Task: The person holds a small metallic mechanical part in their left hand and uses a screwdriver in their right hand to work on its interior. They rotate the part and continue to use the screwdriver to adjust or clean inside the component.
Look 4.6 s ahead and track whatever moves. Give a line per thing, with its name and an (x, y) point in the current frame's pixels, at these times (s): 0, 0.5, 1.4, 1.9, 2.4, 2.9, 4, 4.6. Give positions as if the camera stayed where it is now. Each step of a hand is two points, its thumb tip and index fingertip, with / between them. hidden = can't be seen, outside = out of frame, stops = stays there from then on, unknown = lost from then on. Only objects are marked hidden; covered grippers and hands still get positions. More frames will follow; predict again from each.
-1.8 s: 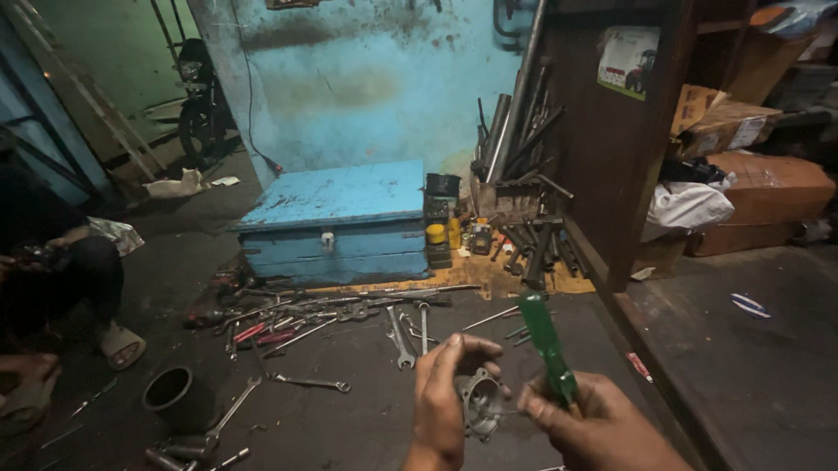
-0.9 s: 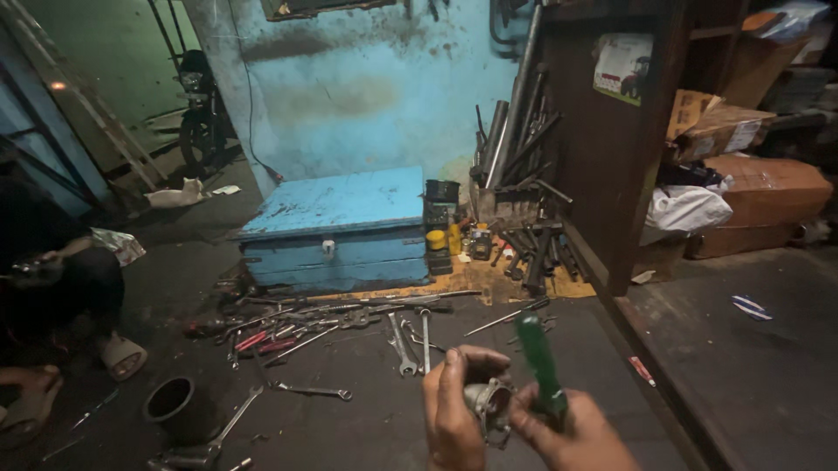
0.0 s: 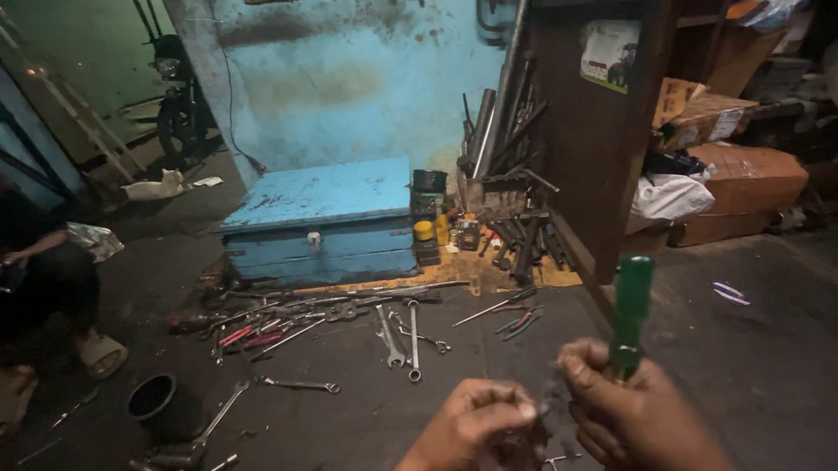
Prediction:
round silver metal housing: hidden hidden (497, 437) outside outside outside (491, 470) (488, 459)
green-handled screwdriver: (626, 353) (596, 370) (604, 368) (603, 358) (623, 397) (602, 413) (580, 398) (576, 424)
small grey scouring wad: (553, 396) (535, 401) (519, 374) (552, 384) (584, 431) (558, 454) (551, 436) (524, 455)
left hand: (527, 409)/(537, 420) (535, 412)/(535, 409) (486, 362)/(506, 387) (425, 444)/(451, 433) outside outside/(508, 457) (464, 466)/(470, 441) (461, 469)/(476, 438)
right hand: (572, 367)/(562, 370) (549, 378)/(534, 381) (550, 385)/(543, 379) (564, 392)/(559, 376) (582, 425)/(580, 421) (573, 454)/(565, 447) (559, 420)/(543, 423) (542, 453)/(535, 442)

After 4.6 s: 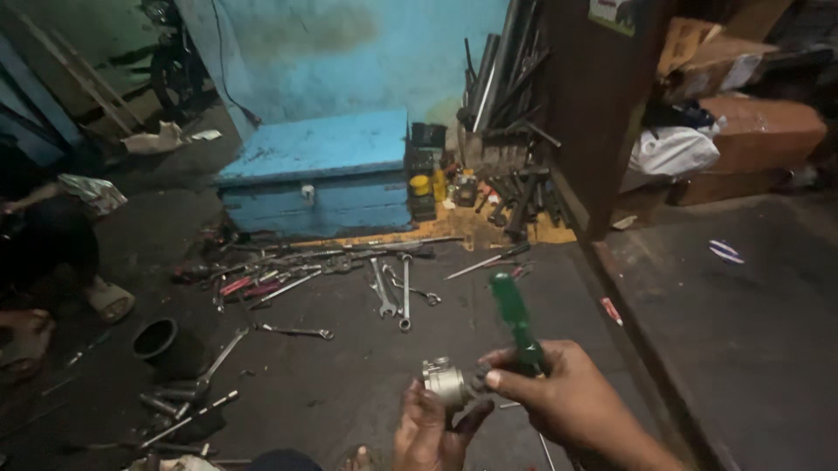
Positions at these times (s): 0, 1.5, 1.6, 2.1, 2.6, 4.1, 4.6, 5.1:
round silver metal housing: (446, 385) (451, 428) (450, 437) (457, 434) (455, 434) (420, 428) (418, 451) (406, 432)
green-handled screwdriver: (528, 353) (474, 427) (479, 425) (496, 397) (502, 419) (516, 387) (510, 414) (506, 433)
small grey scouring wad: (477, 379) hidden hidden hidden (459, 424) hidden hidden hidden
left hand: (419, 391)/(439, 367) (417, 421)/(463, 418) (415, 419)/(471, 416) (420, 417)/(465, 396) (420, 419)/(452, 399) (383, 416)/(422, 390) (381, 447)/(420, 413) (374, 423)/(408, 396)
right hand: (493, 378)/(489, 369) (481, 421)/(460, 396) (487, 416)/(469, 392) (475, 414)/(476, 402) (502, 437)/(503, 420) (508, 401)/(527, 404) outside (494, 442)/(505, 450)

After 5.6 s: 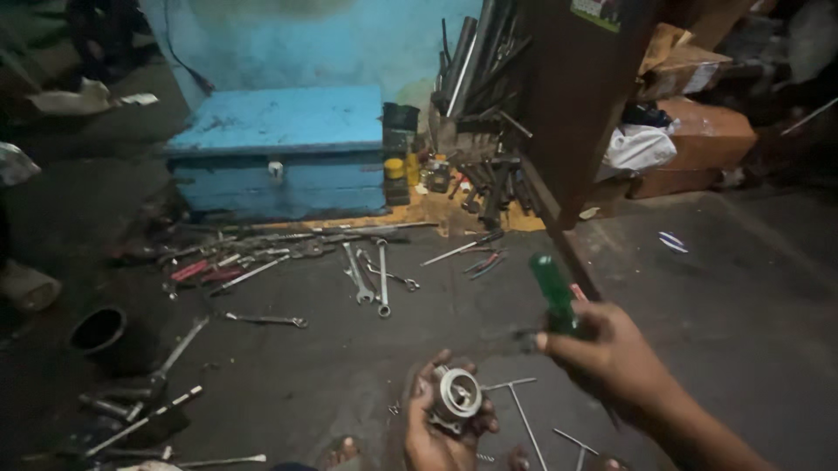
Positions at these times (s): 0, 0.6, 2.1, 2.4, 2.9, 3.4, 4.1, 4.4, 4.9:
round silver metal housing: (457, 395) (474, 407) (461, 410) (460, 404) (468, 412) (453, 411) (434, 415) (442, 424) (442, 404)
green-handled screwdriver: (564, 319) (535, 385) (601, 419) (596, 434) (579, 465) (721, 415) (508, 435) (503, 401) (493, 340)
small grey scouring wad: (524, 341) (488, 414) (468, 432) (463, 423) (472, 426) hidden hidden hidden (483, 357)
left hand: (422, 385)/(441, 355) (435, 387)/(464, 351) (420, 382)/(455, 366) (420, 380)/(452, 364) (427, 379)/(453, 363) (412, 387)/(447, 369) (391, 389)/(430, 367) (393, 396)/(430, 372) (405, 379)/(437, 365)
right hand: (541, 340)/(547, 345) (507, 418)/(503, 389) (557, 442)/(561, 428) (567, 470)/(561, 443) (536, 469)/(530, 444) (643, 418)/(660, 409) (509, 455)/(520, 458) (487, 462)/(495, 461) (482, 356)/(490, 349)

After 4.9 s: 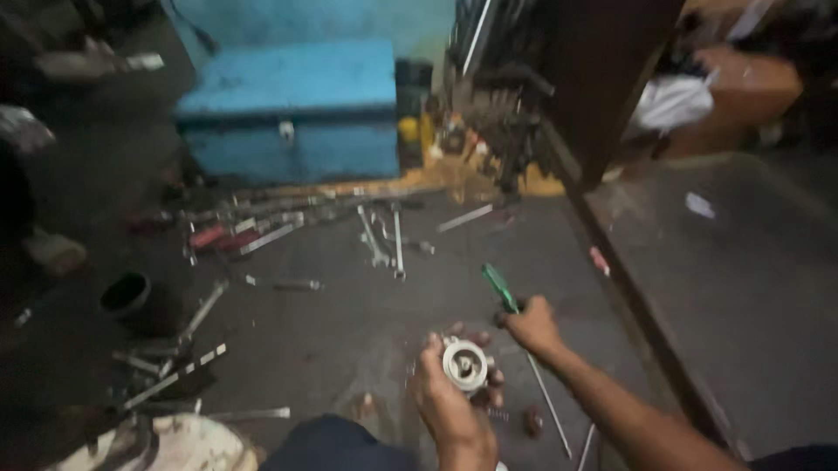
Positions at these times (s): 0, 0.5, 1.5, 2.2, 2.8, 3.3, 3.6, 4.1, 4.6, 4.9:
round silver metal housing: (465, 365) (518, 260) (546, 268) (539, 283) (537, 285) (546, 296) (553, 299) (548, 297) (560, 294) (563, 293)
green-handled screwdriver: (511, 304) (681, 232) (664, 273) outside (830, 331) outside (828, 407) outside outside outside
small grey scouring wad: (500, 319) (599, 236) (559, 279) (546, 298) (601, 311) (600, 316) (605, 319) (612, 332) (596, 328) (587, 325)
left hand: (428, 339)/(460, 326) (487, 213)/(518, 211) (504, 223)/(542, 223) (509, 232)/(542, 241) (503, 242)/(539, 251) (514, 240)/(551, 251) (523, 242)/(557, 256) (519, 241)/(553, 255) (529, 238)/(563, 253) (533, 237)/(565, 252)
right hand: (499, 319)/(508, 312) (613, 243)/(609, 225) (624, 288)/(600, 277) outside/(770, 260) (716, 315)/(715, 315) (707, 364)/(707, 358) (726, 367)/(697, 350) (756, 382)/(716, 353) (726, 369)/(704, 355) (755, 385)/(732, 362)

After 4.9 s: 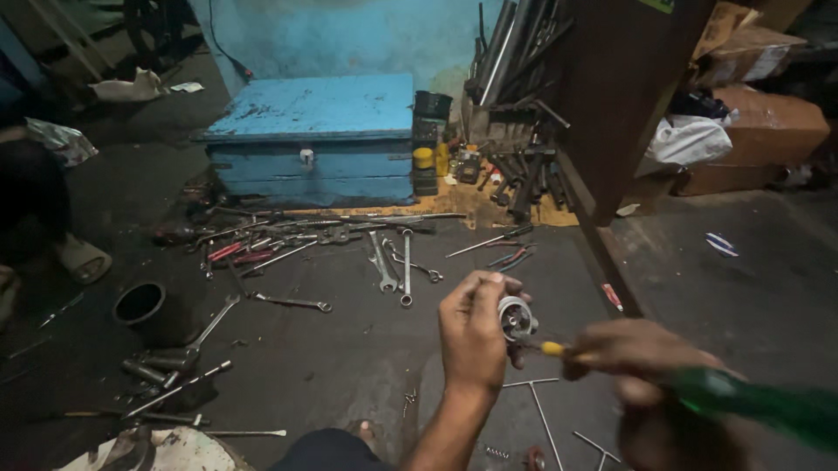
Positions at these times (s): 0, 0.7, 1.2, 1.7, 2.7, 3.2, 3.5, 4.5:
green-handled screwdriver: (699, 390) (669, 361) (656, 387) (749, 430) (764, 421) (736, 450) (655, 393) (682, 419)
left hand: (493, 277)/(517, 290) (492, 281)/(520, 293) (499, 281)/(528, 308) (476, 279)/(506, 297) (470, 276)/(509, 292) (470, 282)/(509, 294) (469, 283)/(509, 292) (482, 284)/(514, 303)
right hand: (618, 373)/(602, 356) (594, 340)/(587, 338) (561, 359)/(568, 341) (585, 371)/(597, 356) (584, 354)/(595, 346) (568, 358)/(589, 349) (567, 363)/(588, 360) (567, 370)/(584, 362)

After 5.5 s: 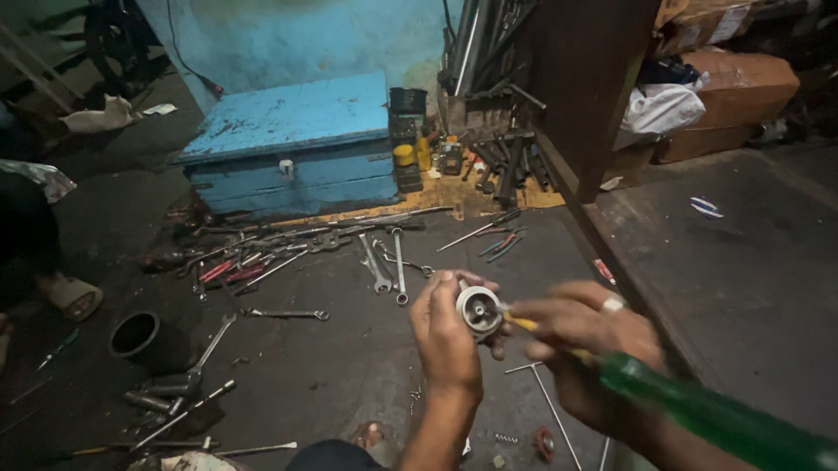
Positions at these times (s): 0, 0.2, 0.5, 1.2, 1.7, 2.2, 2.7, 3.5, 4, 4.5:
green-handled screwdriver: (626, 374) (631, 400) (592, 408) (634, 385) (607, 366) (621, 382) (672, 399) (617, 384) (632, 362) (631, 332)
left hand: (442, 276)/(478, 284) (432, 278)/(465, 283) (440, 278)/(471, 290) (451, 275)/(478, 289) (455, 275)/(483, 291) (459, 279)/(486, 294) (463, 280)/(490, 296) (458, 273)/(485, 288) (450, 272)/(476, 285) (465, 267)/(489, 286)
right hand: (524, 344)/(547, 328) (528, 359)/(549, 338) (514, 360)/(527, 347) (530, 352)/(539, 338) (527, 347)/(540, 338) (528, 342)/(529, 329) (552, 359)/(561, 342) (532, 354)/(546, 338) (533, 343)/(552, 327) (549, 334)/(557, 324)

